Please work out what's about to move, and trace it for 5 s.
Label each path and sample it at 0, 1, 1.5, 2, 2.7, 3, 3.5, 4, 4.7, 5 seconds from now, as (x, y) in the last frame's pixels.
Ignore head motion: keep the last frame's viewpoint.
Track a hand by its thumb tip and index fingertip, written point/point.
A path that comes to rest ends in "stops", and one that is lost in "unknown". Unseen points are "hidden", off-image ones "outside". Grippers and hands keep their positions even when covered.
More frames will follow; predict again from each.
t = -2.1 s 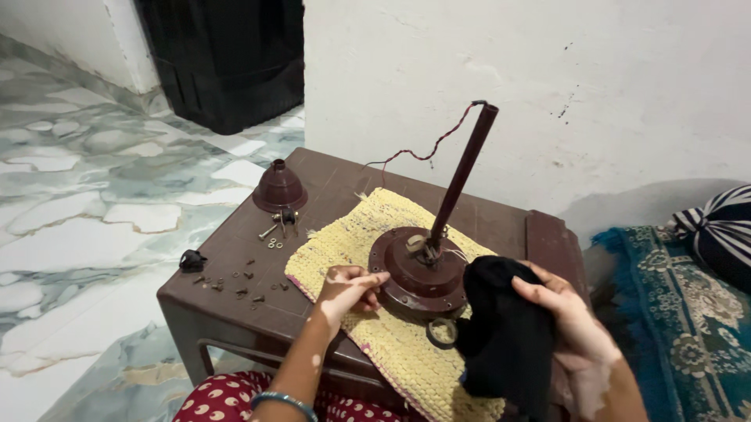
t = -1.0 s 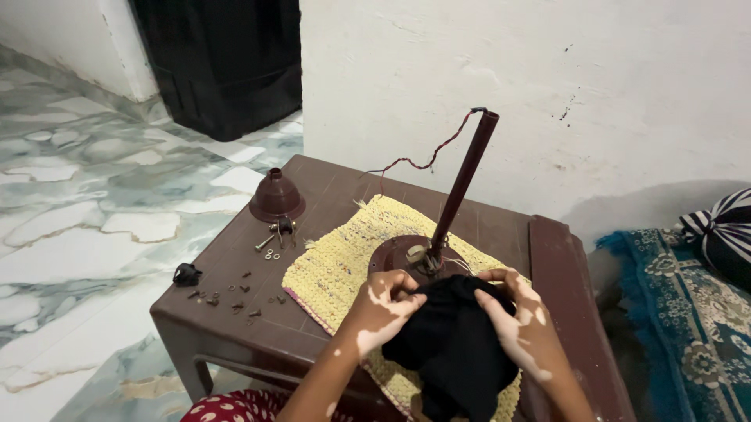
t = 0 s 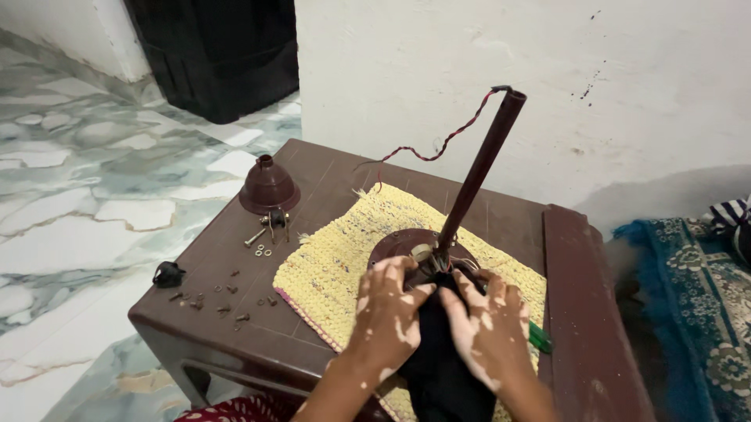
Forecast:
black cloth: (439, 352) (418, 345) (419, 347) (419, 347) (412, 350) (414, 349) (419, 352) (421, 348) (429, 354) (436, 353)
left hand: (407, 311)/(425, 290) (421, 280)/(411, 249) (420, 291)/(412, 248) (423, 293)/(403, 244) (386, 257)/(378, 236) (390, 275)/(384, 252) (377, 255)/(372, 240) (393, 291)/(369, 272) (388, 285)/(376, 270) (408, 303)/(396, 296)
right hand: (449, 302)/(461, 273) (447, 318)/(443, 273) (447, 308)/(449, 262) (440, 318)/(427, 275) (433, 316)/(426, 269) (435, 305)/(428, 265) (440, 313)/(429, 273) (441, 301)/(427, 264) (451, 312)/(440, 266) (453, 308)/(441, 269)

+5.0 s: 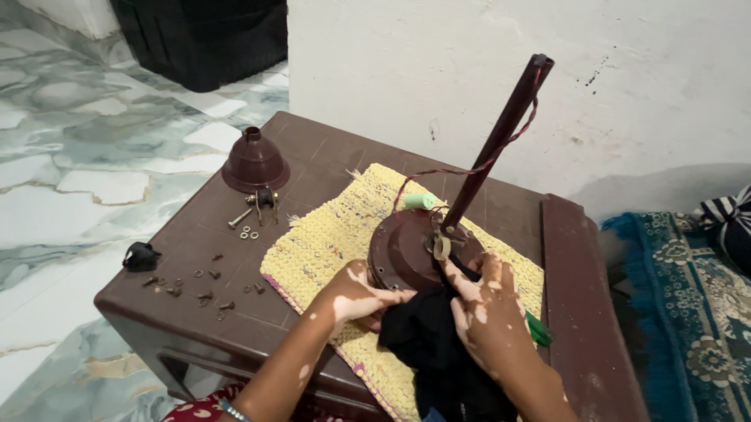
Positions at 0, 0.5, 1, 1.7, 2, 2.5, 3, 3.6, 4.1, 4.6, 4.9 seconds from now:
black cloth: (435, 348) (426, 349) (429, 345) (419, 340) (428, 343) (435, 345) (426, 343) (428, 349) (422, 345) (423, 348) (435, 351)
left hand: (406, 295)/(391, 287) (383, 259)/(371, 253) (391, 255)/(378, 247) (391, 256)/(368, 239) (390, 264)/(365, 234) (399, 273)/(360, 264) (398, 271)/(370, 268) (383, 259)/(372, 245) (383, 269)/(369, 244) stops
right hand: (454, 302)/(443, 261) (449, 303)/(440, 265) (460, 298)/(445, 254) (440, 279)/(427, 239) (458, 295)/(445, 247) (460, 299)/(440, 259) (449, 290)/(429, 248) (458, 311)/(435, 257) (440, 290)/(423, 245) (442, 301)/(431, 252) (468, 306)/(453, 261)

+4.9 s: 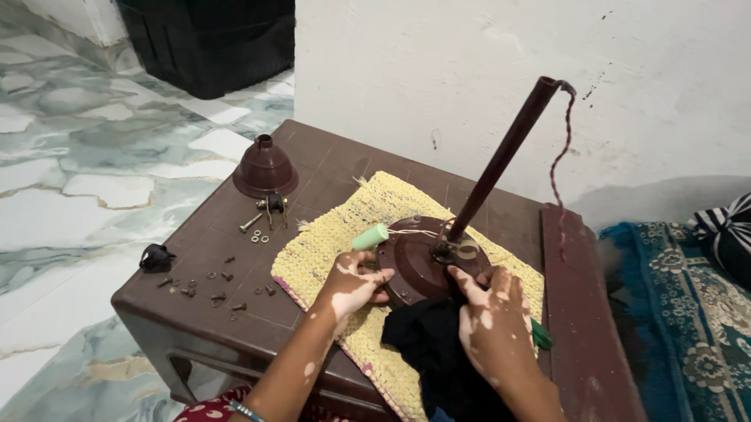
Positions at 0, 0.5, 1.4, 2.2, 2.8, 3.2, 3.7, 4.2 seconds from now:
black cloth: (438, 354) (464, 352) (444, 346) (465, 326) (458, 324) stops
left hand: (387, 270)/(377, 255) (389, 270)/(375, 254) (383, 272)/(369, 248) (453, 253)/(435, 219) (445, 254)/(439, 233) stops
right hand: (470, 311)/(456, 268) (505, 313)/(482, 271) (477, 290)/(474, 241) (505, 271)/(485, 236) (486, 274)/(464, 242) (479, 282)/(455, 248) (479, 279)/(463, 243) (479, 284)/(462, 244)

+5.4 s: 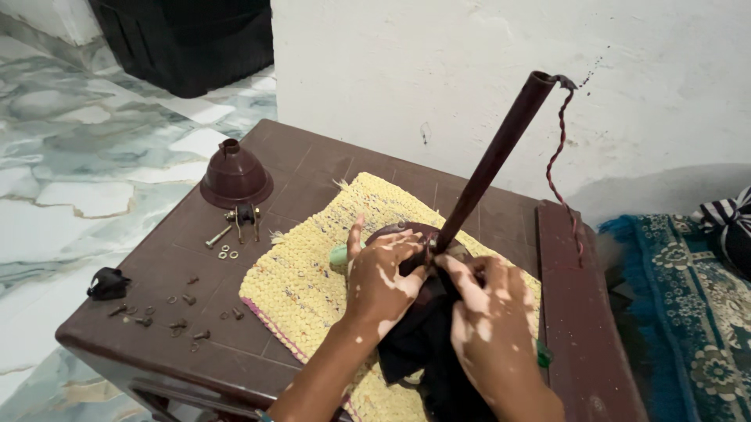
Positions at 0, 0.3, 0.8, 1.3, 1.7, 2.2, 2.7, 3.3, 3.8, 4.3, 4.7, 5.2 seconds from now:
light green capacitor: (339, 257) (339, 257) (339, 257) (339, 257) (339, 257) (339, 257) (339, 257) (339, 257) (339, 257) (339, 257) (339, 257) (353, 244)
left hand: (424, 269)/(420, 252) (427, 268)/(422, 252) (427, 268)/(420, 252) (426, 269)/(422, 249) (427, 269)/(424, 249) (426, 268)/(421, 247) (426, 267)/(422, 249) (426, 268)/(422, 247) (427, 268)/(419, 251) (417, 269)/(421, 250) (406, 269)/(419, 252) (362, 247)/(380, 219)
right hand: (466, 306)/(444, 255) (484, 308)/(466, 255) (465, 305)/(443, 252) (475, 296)/(453, 251) (473, 288)/(444, 253) (465, 302)/(442, 257) (472, 293)/(461, 244) (453, 292)/(434, 240) (457, 321)/(437, 279) (466, 313)/(451, 264) (458, 312)/(446, 260) (458, 311)/(434, 270)

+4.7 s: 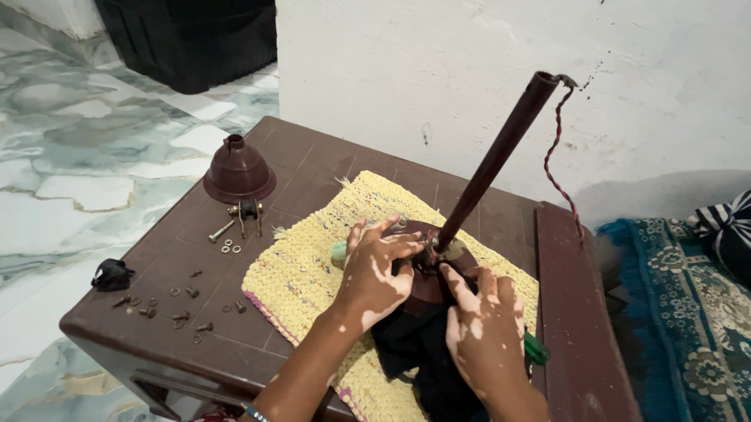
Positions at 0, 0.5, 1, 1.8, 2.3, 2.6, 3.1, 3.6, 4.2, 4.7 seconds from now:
black cloth: (427, 358) (426, 358) (423, 360) (406, 362) (402, 359) (404, 357) (399, 357) (404, 354) (434, 353) (438, 351)
light green capacitor: (339, 251) (358, 243) (348, 247) (353, 258) hidden hidden hidden (352, 252) (348, 254) (360, 256)
left hand: (407, 269)/(420, 253) (365, 247)/(383, 220) (335, 269)/(355, 231) (370, 272)/(380, 247) (372, 271)/(384, 263) (373, 272)/(382, 265) (370, 275)/(380, 261) (374, 253)/(373, 249) (345, 272)/(348, 225) (399, 285)/(375, 237)
right hand: (458, 313)/(447, 261) (457, 311)/(436, 271) (452, 314)/(423, 284) (425, 299)/(417, 243) (428, 305)/(415, 249) (435, 304)/(409, 252) (424, 307)/(411, 258) (426, 302)/(413, 262) (475, 316)/(472, 268) (472, 291)/(465, 252)

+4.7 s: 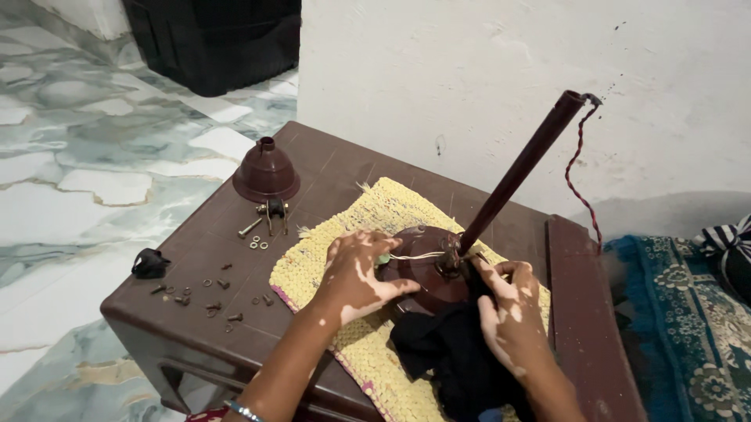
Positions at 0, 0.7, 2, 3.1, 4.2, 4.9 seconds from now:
black cloth: (452, 354) (457, 349) (464, 391) stops
maroon ceiling fan motor with downrod: (437, 272) (432, 273) (446, 288) stops
light green capacitor: (383, 259) (381, 261) (418, 275) (443, 281) (426, 289) (456, 329)
left hand: (417, 289)/(395, 243) (414, 296)/(395, 248) (410, 293)/(411, 259) (444, 304)/(443, 276) (411, 253)/(403, 300) (432, 290)/(439, 293)
right hand: (486, 298)/(481, 261) (485, 283)/(482, 241) (437, 322)/(450, 265) (477, 286)/(459, 270) (441, 300)/(455, 286) (453, 340)/(483, 310)

